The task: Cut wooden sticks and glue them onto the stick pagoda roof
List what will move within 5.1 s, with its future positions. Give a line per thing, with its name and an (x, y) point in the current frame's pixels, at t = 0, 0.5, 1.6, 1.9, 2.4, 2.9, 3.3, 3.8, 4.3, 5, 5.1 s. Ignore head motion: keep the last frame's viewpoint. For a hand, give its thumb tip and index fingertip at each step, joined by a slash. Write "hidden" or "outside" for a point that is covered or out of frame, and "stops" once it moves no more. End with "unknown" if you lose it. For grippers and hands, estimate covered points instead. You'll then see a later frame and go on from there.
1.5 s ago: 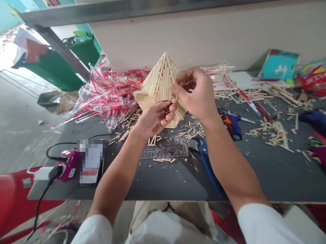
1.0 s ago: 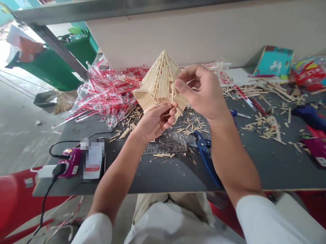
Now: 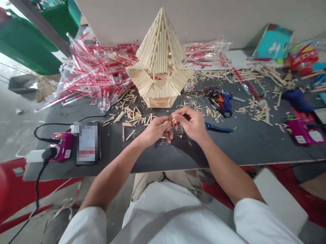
short wooden stick: (174, 120) (178, 116) (176, 135) (179, 132) (174, 117) (175, 114) (173, 114) (173, 115) (170, 114) stops
blue-handled cutter: (211, 129) (211, 129) (211, 129) (211, 129) (211, 129) (211, 129) (211, 129) (204, 131) (179, 129) (177, 128) (176, 128)
left hand: (174, 123)/(175, 128) (172, 119)/(176, 125) (172, 129)/(176, 126) (172, 128)/(175, 128) (163, 116)/(165, 118) (165, 118)/(169, 114) (164, 119)/(170, 116) (162, 119)/(170, 115) (160, 120)/(170, 115) (162, 120)/(170, 117) (163, 120)/(170, 117)
right hand: (174, 117)/(174, 116) (176, 114)/(176, 113) (172, 128)/(164, 113) (176, 124)/(167, 123) (181, 112)/(174, 112) (182, 115)/(181, 114) (192, 128)/(195, 115) (207, 140)/(208, 136) (185, 136)/(178, 136) (182, 137)/(176, 134) (182, 137)/(176, 135)

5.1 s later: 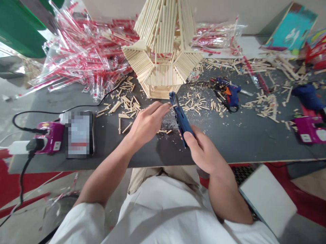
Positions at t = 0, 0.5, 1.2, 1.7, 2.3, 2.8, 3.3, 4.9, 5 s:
short wooden stick: (173, 106) (173, 106) (172, 107) (171, 107) (166, 111) (162, 116) hidden outside outside
blue-handled cutter: (181, 121) (181, 120) (180, 120) (179, 118) (191, 127) (192, 133) (192, 128) (190, 121) (190, 121)
blue hot glue gun with orange trigger: (230, 94) (230, 94) (230, 94) (230, 94) (230, 94) (230, 94) (230, 94) hidden outside
left hand: (164, 112)/(172, 108) (166, 113)/(172, 109) (166, 113)/(172, 109) (161, 114)/(170, 109) (168, 121)/(176, 120) (160, 121)/(161, 121) (152, 53)/(151, 59) (84, 21)/(75, 4) (90, 20)/outside
right hand: (185, 132)/(177, 129) (185, 131)/(178, 125) (185, 132)/(178, 128) (181, 127)/(182, 137) (189, 135)/(192, 145) (190, 138)/(197, 140) (185, 134)/(199, 117) unknown

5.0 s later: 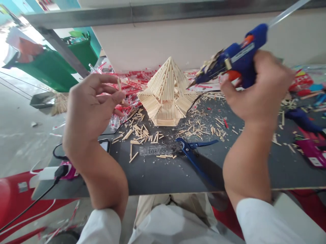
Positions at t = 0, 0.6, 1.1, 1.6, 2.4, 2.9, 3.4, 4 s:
short wooden stick: (120, 87) (138, 90) (148, 95) (151, 96) (151, 99) hidden hidden hidden
blue hot glue gun with orange trigger: (238, 60) (213, 68) (212, 70) (212, 67) (217, 63) (224, 59) (209, 74) (208, 74)
left hand: (126, 96)/(120, 82) (142, 103)/(141, 79) (152, 108)/(153, 84) (153, 109)/(154, 86) (155, 110)/(155, 91) (155, 109)/(154, 92) (161, 110)/(158, 94) (162, 112)/(159, 97)
right hand: (226, 83)/(235, 68) (211, 84)/(212, 68) (210, 83)/(210, 69) (211, 83)/(210, 72) (213, 80)/(217, 64) (205, 80)/(222, 67) (209, 89)/(210, 79) (207, 87)/(208, 77)

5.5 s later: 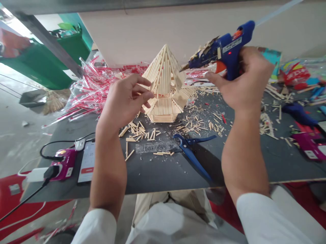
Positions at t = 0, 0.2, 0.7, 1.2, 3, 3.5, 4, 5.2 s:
short wooden stick: hidden hidden (165, 95) (165, 98) (170, 83) stops
blue hot glue gun with orange trigger: (225, 50) (228, 65) (224, 88) (221, 105) stops
left hand: (155, 95)/(152, 86) (156, 97)/(154, 96) (168, 101)/(165, 100) (169, 102)/(167, 103) (154, 84)/(153, 77) (159, 87)/(159, 70) (154, 90)/(158, 71) (143, 89)/(142, 83)
right hand: (205, 75)/(223, 66) (208, 82)/(226, 81) (186, 97)/(188, 73) (166, 109)/(163, 94) (169, 94)/(170, 74) (172, 96)/(170, 74) (172, 95)/(169, 73) (191, 103)/(190, 105)

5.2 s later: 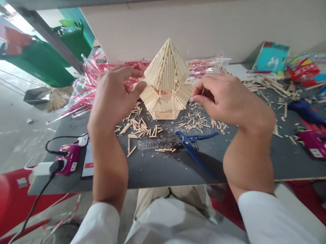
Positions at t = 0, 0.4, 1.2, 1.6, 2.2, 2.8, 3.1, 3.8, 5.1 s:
short wooden stick: (132, 151) (132, 151) (132, 151) (132, 151) (125, 160) (153, 122) (156, 117) (166, 91) hidden
left hand: (146, 85)/(145, 79) (142, 93)/(142, 88) (143, 95)/(142, 87) (139, 100)/(138, 93) (138, 101)/(138, 96) (143, 103)/(144, 99) (145, 104)/(146, 100) (160, 92)/(167, 87) (176, 96)/(179, 76)
right hand: (194, 99)/(193, 101) (162, 144)/(163, 147) (160, 136)/(156, 135) (145, 143)/(144, 141) (135, 153)/(134, 153) (158, 128)/(158, 131) (160, 126)/(158, 129) (170, 93)/(174, 93) unknown

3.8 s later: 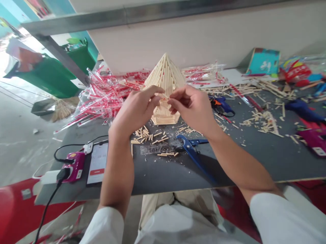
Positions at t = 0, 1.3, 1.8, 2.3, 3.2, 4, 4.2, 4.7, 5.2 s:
short wooden stick: (165, 99) hidden hidden hidden (179, 93) (176, 92) (176, 92) (182, 93) (186, 90)
left hand: (160, 98)/(166, 94) (175, 102)/(177, 84) (175, 103)/(175, 85) (176, 98)/(174, 82) (176, 97)/(177, 78) (176, 97)/(177, 79) (176, 98)/(176, 79) (173, 99)/(176, 81) (176, 100)/(175, 81)

